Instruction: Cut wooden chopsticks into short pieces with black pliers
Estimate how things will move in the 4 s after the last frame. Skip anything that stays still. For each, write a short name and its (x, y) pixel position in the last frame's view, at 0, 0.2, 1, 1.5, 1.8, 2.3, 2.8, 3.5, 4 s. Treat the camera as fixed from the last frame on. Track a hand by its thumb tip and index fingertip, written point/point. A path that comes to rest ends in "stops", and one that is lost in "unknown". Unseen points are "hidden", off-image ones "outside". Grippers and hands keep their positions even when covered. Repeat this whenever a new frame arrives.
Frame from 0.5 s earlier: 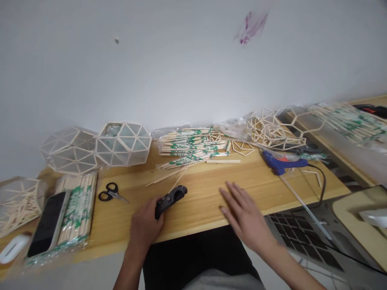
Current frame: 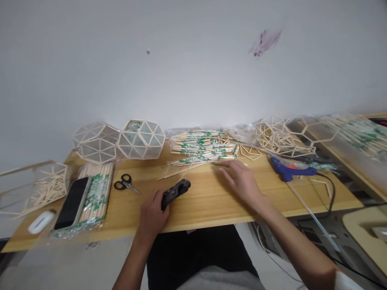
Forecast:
black pliers: (172, 194) (176, 192) (179, 172) (191, 157) (192, 162) (193, 163) stops
bare wooden chopstick: (183, 174) (183, 174) (208, 168) hidden hidden hidden hidden hidden hidden
left hand: (163, 201)/(168, 191) (165, 198)/(173, 190) (180, 174)/(181, 165) (186, 162)/(190, 153) (187, 167)/(190, 161) (189, 169)/(190, 162) (188, 170)/(191, 161) (190, 169)/(190, 167) (189, 170)/(189, 164)
right hand: (223, 169)/(218, 166) (211, 173)/(205, 165) (204, 171)/(195, 165) (206, 152)/(202, 158) (204, 157)/(205, 165) (205, 158)/(204, 167) (204, 160)/(204, 169) (203, 160)/(207, 171) (204, 161)/(207, 172)

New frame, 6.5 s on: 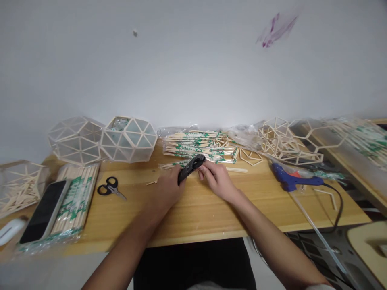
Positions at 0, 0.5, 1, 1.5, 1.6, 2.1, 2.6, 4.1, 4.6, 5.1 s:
black pliers: (188, 169) (187, 173) (187, 172) (181, 166) (181, 166) (186, 171) (185, 171) (174, 162) stops
bare wooden chopstick: hidden hidden (220, 192) (218, 191) (217, 191) (211, 190) (214, 193) hidden hidden (222, 187)
left hand: (182, 175)/(183, 174) (184, 178)/(187, 171) (182, 177)/(184, 176) (178, 172)/(179, 171) (178, 172)/(179, 171) (182, 176)/(183, 166) (186, 175)/(181, 173) (177, 166)/(171, 156) (176, 166)/(166, 156) (176, 166)/(170, 156)
right hand: (200, 166)/(202, 178) (200, 171)/(199, 184) (199, 168)/(198, 181) (196, 167)/(195, 173) (194, 170)/(195, 175) (196, 169)/(196, 167) (199, 166)/(192, 164) (193, 178)/(190, 180) (200, 177)/(196, 177) (198, 177)/(193, 176)

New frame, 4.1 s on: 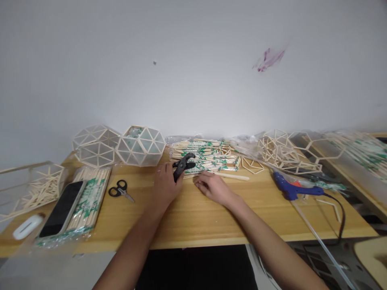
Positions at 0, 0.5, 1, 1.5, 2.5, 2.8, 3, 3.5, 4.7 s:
black pliers: (180, 168) (179, 167) (180, 167) (178, 166) (175, 168) (185, 173) (187, 180) (184, 176) (181, 173)
left hand: (183, 171)/(177, 162) (181, 171)/(173, 162) (181, 172)/(176, 162) (182, 169)/(177, 158) (181, 172)/(173, 158) (185, 178)/(185, 167) (186, 185)/(188, 174) (184, 180)/(183, 170) (181, 178)/(181, 167)
right hand: (198, 183)/(194, 186) (203, 183)/(200, 183) (202, 183)/(197, 181) (188, 179)/(189, 179) (202, 168)/(201, 168) (196, 167)/(197, 163) (199, 157)/(197, 156) (200, 161)/(195, 159) (205, 157)/(206, 159)

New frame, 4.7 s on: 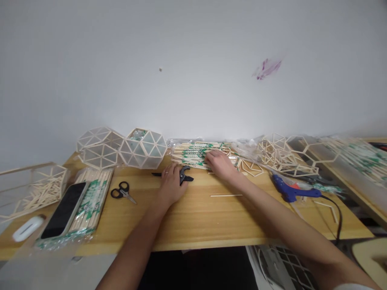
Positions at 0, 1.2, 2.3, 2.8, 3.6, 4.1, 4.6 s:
black pliers: (182, 176) (180, 175) (164, 173) stops
bare wooden chopstick: (227, 195) (227, 195) (227, 195) (228, 197) (230, 201) (241, 178) hidden
bare wooden chopstick: hidden hidden (210, 181) (218, 203) (212, 206) (246, 174) (218, 186)
pile of chopsticks in green-printed wrappers: (201, 155) (200, 156) (204, 155) (206, 156) (206, 155) (212, 152) (212, 152)
left hand: (183, 180)/(182, 169) (180, 181)/(184, 166) (188, 169)/(190, 160) (189, 165)/(197, 164) (195, 161)/(197, 158) (200, 159)/(208, 156) (227, 188)/(232, 183)
right hand: (207, 159)/(207, 162) (214, 157)/(211, 158) (228, 181)/(228, 184) (235, 200)/(235, 206) (231, 201)/(221, 200) (240, 188)/(233, 191) (219, 201)/(211, 198)

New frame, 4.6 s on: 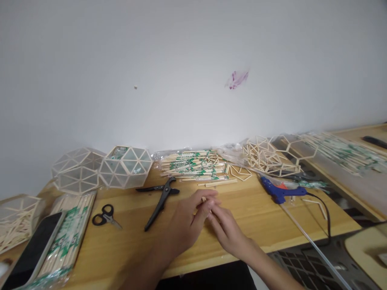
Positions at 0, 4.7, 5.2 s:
translucent geometric stick container: (77, 171) (45, 167) (33, 186)
geometric container of short wooden pieces: (17, 220) (195, 208) (191, 217)
left hand: (210, 201)/(217, 195) (37, 157)/outside (27, 170)/outside
right hand: (207, 215)/(198, 212) (219, 202)/(204, 196) (214, 206)/(199, 196)

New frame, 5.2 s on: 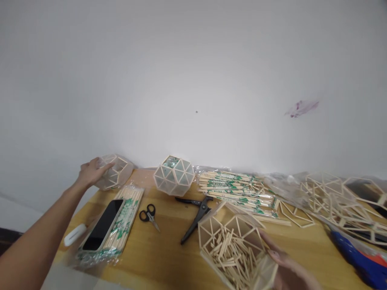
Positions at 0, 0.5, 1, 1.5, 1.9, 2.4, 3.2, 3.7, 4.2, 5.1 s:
geometric stick container with greenish contents: (174, 176) (175, 176) (147, 167) stops
geometric container of short wooden pieces: (236, 248) (239, 251) (232, 242) (189, 181) (187, 179) stops
left hand: (115, 160)/(100, 160) (173, 183)/(170, 169) (145, 167)/(137, 160) (166, 175)/(166, 169) (173, 173)/(175, 167) (182, 198)/(183, 192) (192, 220)/(198, 219) (189, 219)/(193, 222) stops
right hand: (268, 246)/(243, 226) (271, 245)/(253, 228) (262, 232)/(248, 222) (206, 171)/(203, 171) (198, 170)/(196, 170) (228, 231)/(219, 226) (265, 224)/(258, 224) (264, 221)/(253, 216) (236, 183)/(230, 183) (243, 200)/(241, 201)

